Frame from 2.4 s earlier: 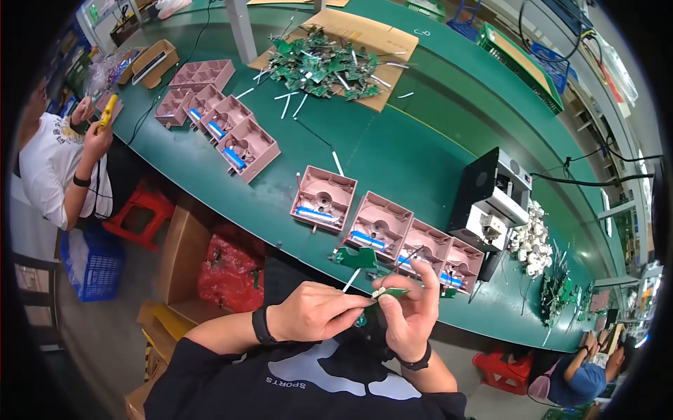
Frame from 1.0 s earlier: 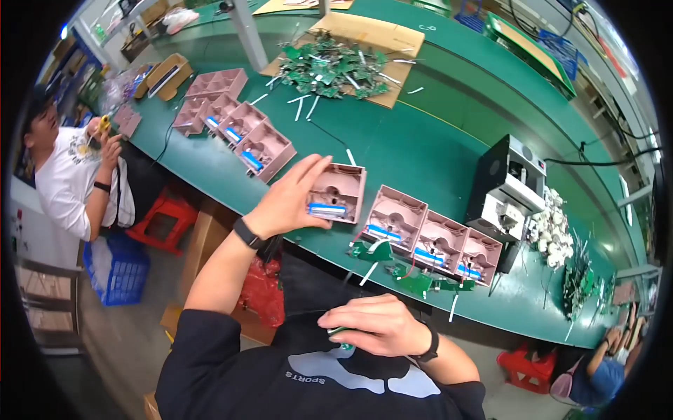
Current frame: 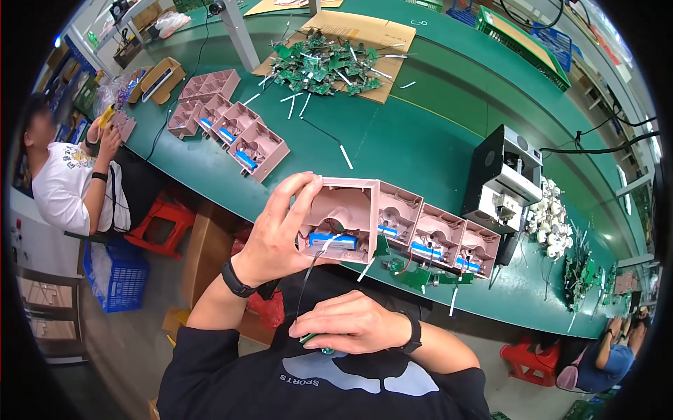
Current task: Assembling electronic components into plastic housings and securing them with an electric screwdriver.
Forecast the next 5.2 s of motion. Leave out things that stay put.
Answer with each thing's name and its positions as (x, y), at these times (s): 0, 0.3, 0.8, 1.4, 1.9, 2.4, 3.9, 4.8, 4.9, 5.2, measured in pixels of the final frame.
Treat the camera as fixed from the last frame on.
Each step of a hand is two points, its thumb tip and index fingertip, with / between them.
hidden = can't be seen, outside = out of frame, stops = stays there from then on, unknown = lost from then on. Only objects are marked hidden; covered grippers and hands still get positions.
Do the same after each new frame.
pink plastic housing with battery: (339, 219) (340, 226) (334, 226) (319, 215) (324, 223) (321, 226) (342, 193) stops
green circuit board with wire: (312, 339) (310, 343) (315, 339) (322, 347) (331, 308) (330, 303) (316, 227) stops
black electric screwdriver: (507, 248) (507, 248) (507, 248) (507, 248) (507, 248) (507, 248) (507, 248) (507, 248) (512, 249) (570, 236)
left hand: (337, 255)/(323, 179) (335, 257)/(326, 185) (333, 259)/(319, 185) (327, 255)/(297, 178) (321, 258)/(321, 226) (312, 260)/(319, 242) (328, 222)/(333, 202) (311, 199)/(324, 165) (303, 179)/(310, 156) (280, 160)/(290, 147)
right hand: (309, 346)/(293, 329) (308, 350)/(292, 334) (312, 346)/(297, 330) (315, 353)/(302, 337) (321, 306)/(314, 286) (323, 295)/(319, 272) (328, 247)/(342, 256) (515, 231)/(530, 214) (518, 227)/(528, 212) (564, 231)/(569, 215)

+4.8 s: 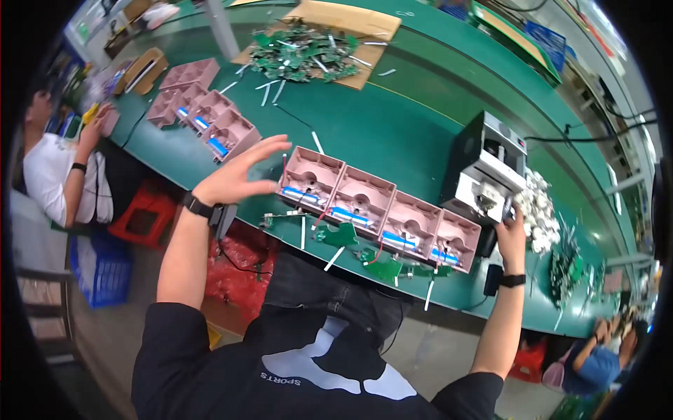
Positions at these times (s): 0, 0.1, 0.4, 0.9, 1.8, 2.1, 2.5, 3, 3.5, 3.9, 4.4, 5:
black electric screwdriver: (488, 239) (490, 238) (553, 222) (504, 228) (491, 230) stops
left hand: (275, 186)/(289, 151) (268, 166)/(277, 143) (247, 148)/(259, 135) (234, 166)/(239, 145) (341, 344)/(363, 316) (346, 354)/(371, 332) (327, 338)/(344, 312) (339, 350)/(359, 328) (342, 354)/(367, 336) (360, 363)/(386, 348) (354, 364)/(380, 350) (334, 349)/(357, 331)
right hand: (496, 221)/(512, 204) (499, 217)/(510, 202) (548, 220)/(553, 204) (496, 220)/(504, 211) (529, 235)/(536, 230) (512, 223)/(518, 215) (509, 251)/(520, 240) (493, 262)/(506, 250) (522, 258)/(530, 250) (507, 248)/(522, 232) (514, 243)/(526, 231) (525, 292)/(526, 292)

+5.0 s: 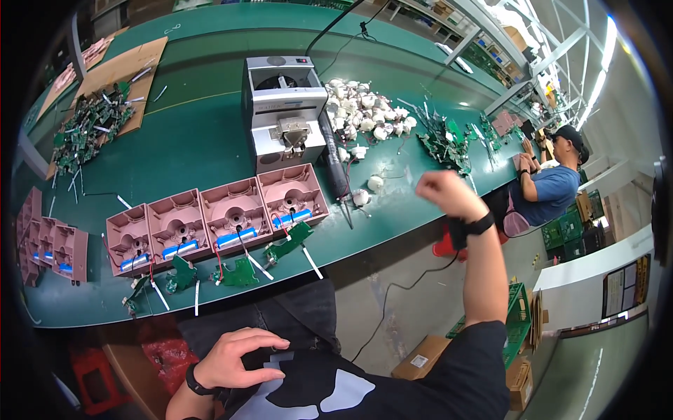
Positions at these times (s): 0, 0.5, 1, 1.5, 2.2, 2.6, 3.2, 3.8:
small white motor with wires: hidden hidden hidden (371, 160) (381, 183) (395, 196) (276, 330) (281, 313)
left hand: (282, 376)/(284, 346) (272, 376)/(268, 346) (268, 379)/(261, 348) (263, 375)/(258, 345) (288, 377)/(289, 347) (281, 345)/(303, 313) (259, 287)/(293, 292) (265, 293)/(297, 301)
right hand: (420, 189)/(422, 189) (375, 156)/(375, 141) (362, 159)/(364, 143) (361, 164)/(367, 147) (372, 189)/(382, 167) (373, 208)/(389, 174) (288, 344)/(271, 312) (291, 348)/(271, 338)

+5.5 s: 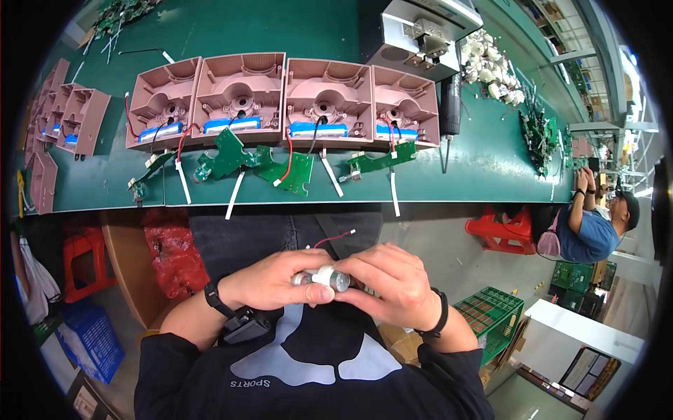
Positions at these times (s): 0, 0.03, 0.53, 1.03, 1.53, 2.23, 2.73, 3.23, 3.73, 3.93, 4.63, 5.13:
small white motor with wires: (334, 279) (336, 279) (426, 125) (403, 124) (391, 118) (405, 114) stops
small white motor with wires: hidden hidden (314, 268) (296, 271) hidden hidden (307, 254) (288, 248) (314, 252) (362, 190) (344, 102) (326, 116)
small white motor with wires: (304, 279) (306, 280) (302, 284) (281, 284) hidden hidden hidden (254, 270) hidden hidden hidden hidden
left hand: (332, 300)/(338, 281) (333, 302)/(340, 284) (328, 276)/(351, 254) (303, 287)/(320, 265) (310, 279)/(329, 259) (306, 263)/(328, 248) (299, 270)/(314, 226) (291, 266)/(273, 234) (310, 263)/(302, 239) (304, 234)/(290, 210) (295, 191)/(314, 150) (300, 211)/(314, 170)
right hand: (341, 290)/(343, 265) (342, 291)/(344, 266) (443, 134)/(444, 111) (415, 136)/(411, 115) (405, 170)/(398, 153) (314, 301)/(289, 254) (305, 287)/(291, 246) (298, 263)/(284, 228) (319, 271)/(311, 228) (365, 218)/(360, 177) (367, 116)/(352, 90) (358, 128)/(339, 110)

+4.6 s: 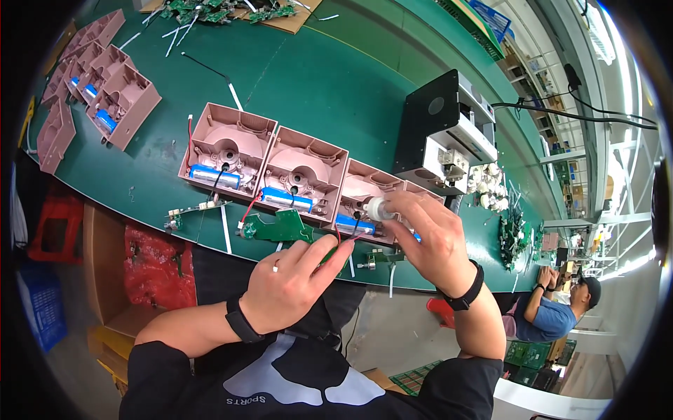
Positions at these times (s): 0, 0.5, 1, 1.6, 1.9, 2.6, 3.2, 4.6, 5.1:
small white motor with wires: (380, 209) (362, 215) stops
small white motor with wires: hidden hidden hidden hidden (270, 305) (293, 316) (283, 323) (292, 186) (299, 182)
small white motor with wires: hidden hidden hidden hidden (259, 309) (274, 338) (263, 344) hidden (227, 304)
left hand: (319, 266)/(347, 241) (322, 284)/(342, 255) (324, 284)/(344, 256) (320, 303)/(337, 262) (292, 320)/(284, 233) (306, 338)/(254, 244) (282, 320)/(282, 255) (277, 259)/(277, 216) (164, 239)/(222, 228)
right hand: (392, 223)/(391, 205) (382, 230)/(375, 216) (375, 230)/(371, 216) (384, 229)/(372, 213) (364, 278)/(358, 264) (300, 314)/(298, 304) (307, 337)/(301, 334) (322, 203)/(310, 189) (243, 326)/(227, 293)

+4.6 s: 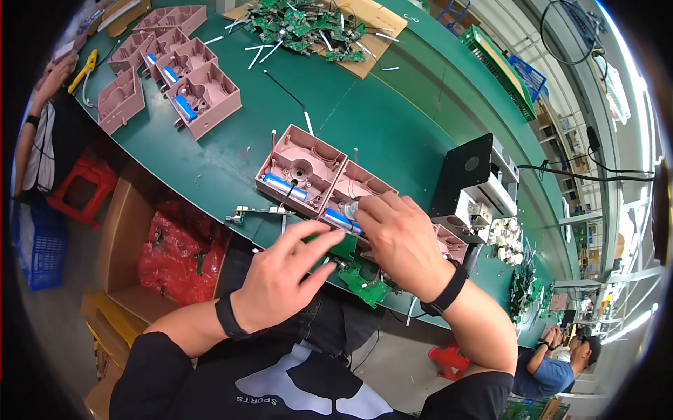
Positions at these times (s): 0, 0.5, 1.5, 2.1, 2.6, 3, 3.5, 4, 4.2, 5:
small white motor with wires: hidden (277, 296) (296, 291) (275, 301) (279, 334) (290, 266) (295, 170) stops
left hand: (329, 267)/(339, 230) (236, 225)/(288, 230) (285, 303)/(297, 274) (277, 311)/(275, 291) (282, 349)/(303, 327) (282, 274)/(293, 249) (294, 182)/(299, 159) (294, 180)/(304, 155) (283, 193)/(299, 160) (282, 202)/(293, 151)
right hand: (371, 229)/(366, 215) (284, 319)/(284, 284) (306, 300)/(311, 285) (307, 329)/(313, 334) (332, 317)/(333, 324) (287, 379)/(286, 368) (339, 349)/(343, 341) (348, 345)/(351, 338) (356, 345)/(361, 338) (374, 341)/(377, 333)

